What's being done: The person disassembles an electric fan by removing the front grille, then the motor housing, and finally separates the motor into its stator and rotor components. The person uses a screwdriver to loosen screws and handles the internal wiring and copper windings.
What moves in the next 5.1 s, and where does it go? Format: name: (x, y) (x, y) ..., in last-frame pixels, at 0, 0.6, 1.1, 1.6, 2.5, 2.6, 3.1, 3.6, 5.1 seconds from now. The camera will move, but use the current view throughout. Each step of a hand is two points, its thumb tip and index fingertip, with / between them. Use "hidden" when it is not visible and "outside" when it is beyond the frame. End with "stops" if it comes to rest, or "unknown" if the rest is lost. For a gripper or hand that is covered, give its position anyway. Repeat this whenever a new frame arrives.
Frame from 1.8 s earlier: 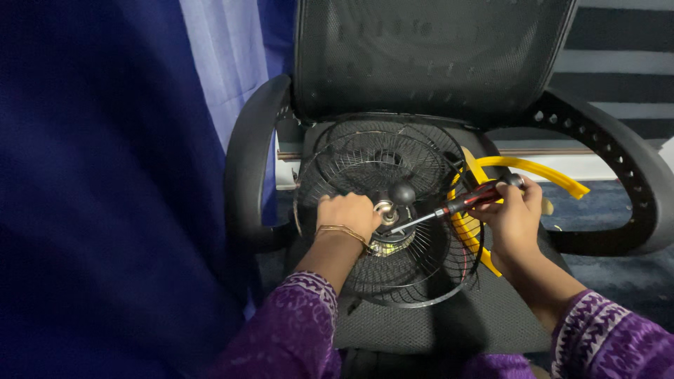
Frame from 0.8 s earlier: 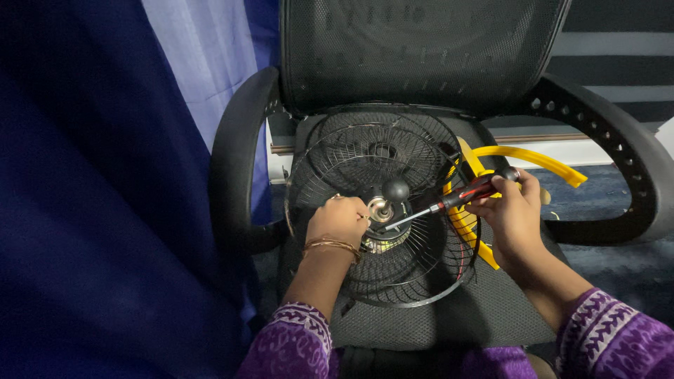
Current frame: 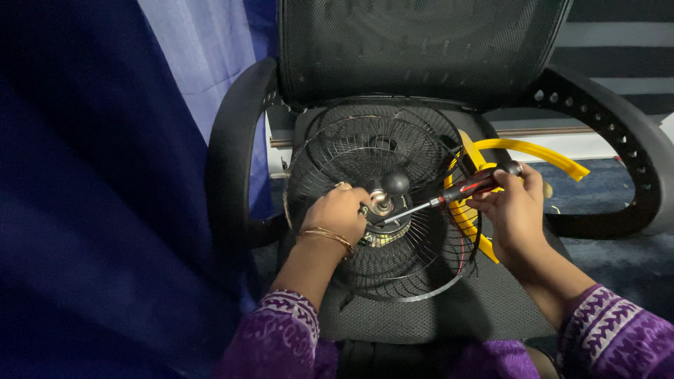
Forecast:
red and black screwdriver: (455, 193) (451, 192) (449, 194) (449, 193) (460, 193) (465, 189) (504, 182) (524, 206) hidden
metal fan motor with wires: (383, 223) (384, 222) (385, 222) (385, 222) (397, 223) stops
left hand: (360, 214)/(368, 204) (372, 203)/(356, 202) (367, 205)/(364, 205) (372, 201)/(356, 200) (353, 203)/(356, 199) (356, 199)/(358, 193) (401, 206)/(396, 193) (466, 210)/(454, 189) (443, 203)/(445, 191)
right hand: (501, 173)/(506, 162) (494, 174)/(502, 164) (495, 175)/(503, 165) (493, 175)/(500, 166) (511, 170)/(511, 167) (522, 166)/(516, 166) (568, 156)/(554, 167) (582, 219)/(557, 214) (465, 226)/(466, 210)

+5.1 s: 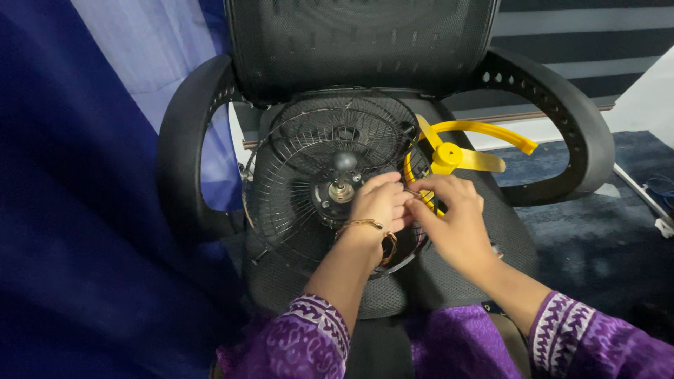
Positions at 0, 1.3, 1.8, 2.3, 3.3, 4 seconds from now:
red and black screwdriver: hidden (438, 196) hidden hidden (446, 218) (446, 218)
black wire rear fan grille: (339, 194) (334, 198) (338, 182) (340, 159) (377, 92) (349, 133)
left hand: (396, 185)/(399, 174) (355, 196)/(322, 166) (348, 196)/(301, 151) (267, 158)/(205, 126) (280, 83)/(288, 104) (361, 180)/(342, 169)
right hand: (414, 204)/(414, 189) (455, 192)/(446, 195) (429, 197)/(422, 190) (435, 179)/(431, 167) (472, 135)/(463, 141) (434, 140)/(426, 151)

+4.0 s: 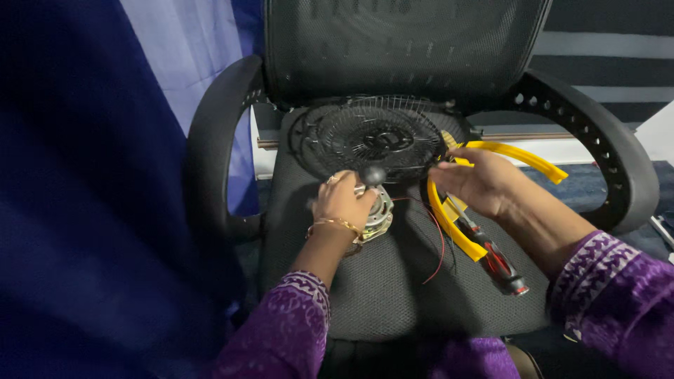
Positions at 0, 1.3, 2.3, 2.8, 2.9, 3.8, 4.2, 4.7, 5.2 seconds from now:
metal fan motor with wires: (369, 213) (402, 235) (377, 246) (374, 234) stops
left hand: (378, 190)/(358, 176) (358, 232)/(389, 230) (395, 261)/(357, 212) (401, 254)/(350, 207) (401, 258)/(353, 208) (401, 262)/(350, 211) stops
right hand: (455, 152)/(445, 163) (439, 209)/(401, 211) (408, 253)/(396, 217) (394, 227)/(393, 222) (395, 225)/(394, 222) (396, 222)/(398, 215) stops

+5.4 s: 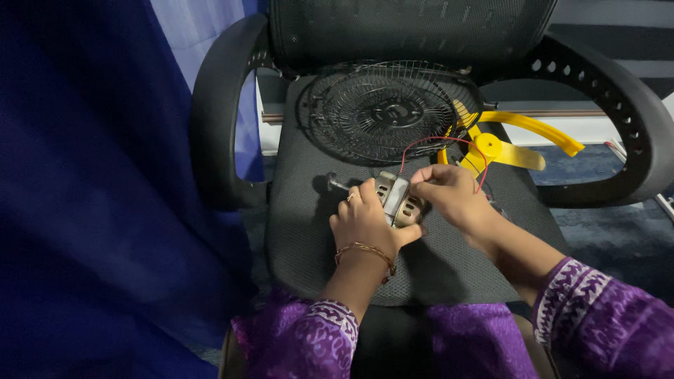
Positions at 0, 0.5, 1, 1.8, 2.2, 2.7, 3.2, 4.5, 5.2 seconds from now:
right hand: (412, 186)/(410, 186) (420, 198)/(421, 186) (421, 197)/(422, 181) (420, 194)/(426, 176) (420, 196)/(420, 185) (419, 195)/(418, 184) (421, 196)/(424, 177) (421, 185)/(416, 187) (421, 190)/(420, 184)

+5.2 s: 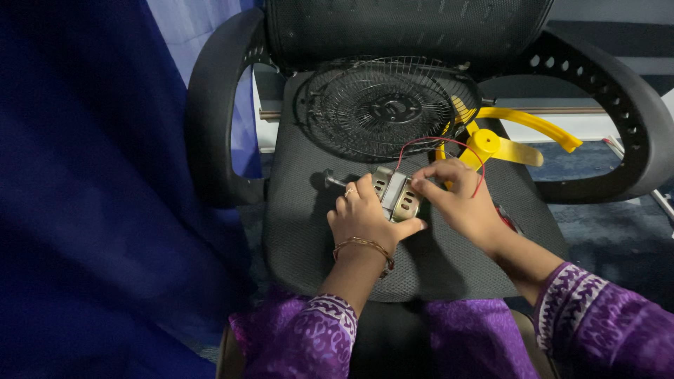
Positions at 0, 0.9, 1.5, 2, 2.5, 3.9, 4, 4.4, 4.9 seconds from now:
left hand: (422, 230)/(365, 175) (421, 230)/(366, 177) (422, 229)/(365, 176) (421, 229)/(365, 177) (423, 229)/(365, 177) (422, 228)/(363, 179) (420, 230)/(364, 181) (420, 234)/(367, 182) (423, 236)/(380, 178)
right hand: (418, 187)/(418, 181) (418, 183)/(418, 181) (420, 187)/(413, 183) (425, 182)/(424, 174) (451, 175)/(444, 174) (437, 190)/(437, 182) (423, 185)/(421, 182) (417, 184)/(414, 183) (405, 177)/(397, 170)

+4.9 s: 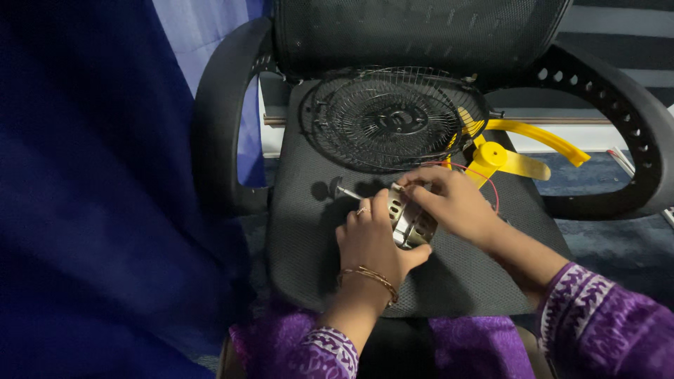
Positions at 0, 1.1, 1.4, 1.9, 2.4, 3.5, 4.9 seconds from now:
metal fan motor with wires: (406, 218) (402, 210) (401, 210) (400, 209) (398, 207) (407, 224) (402, 219)
long thin motor bolt: hidden (474, 170) (503, 166) hidden hidden hidden hidden
left hand: (427, 252)/(385, 192) (421, 247)/(378, 188) (421, 246)/(375, 187) (422, 242)/(371, 186) (422, 240)/(365, 184) (401, 243)/(379, 219) (390, 248)/(384, 192)
right hand: (410, 192)/(401, 184) (473, 160)/(473, 143) (499, 172)/(517, 145) (522, 226)/(537, 215) (535, 213)/(533, 208) (428, 230)/(422, 199) (431, 203)/(424, 186)

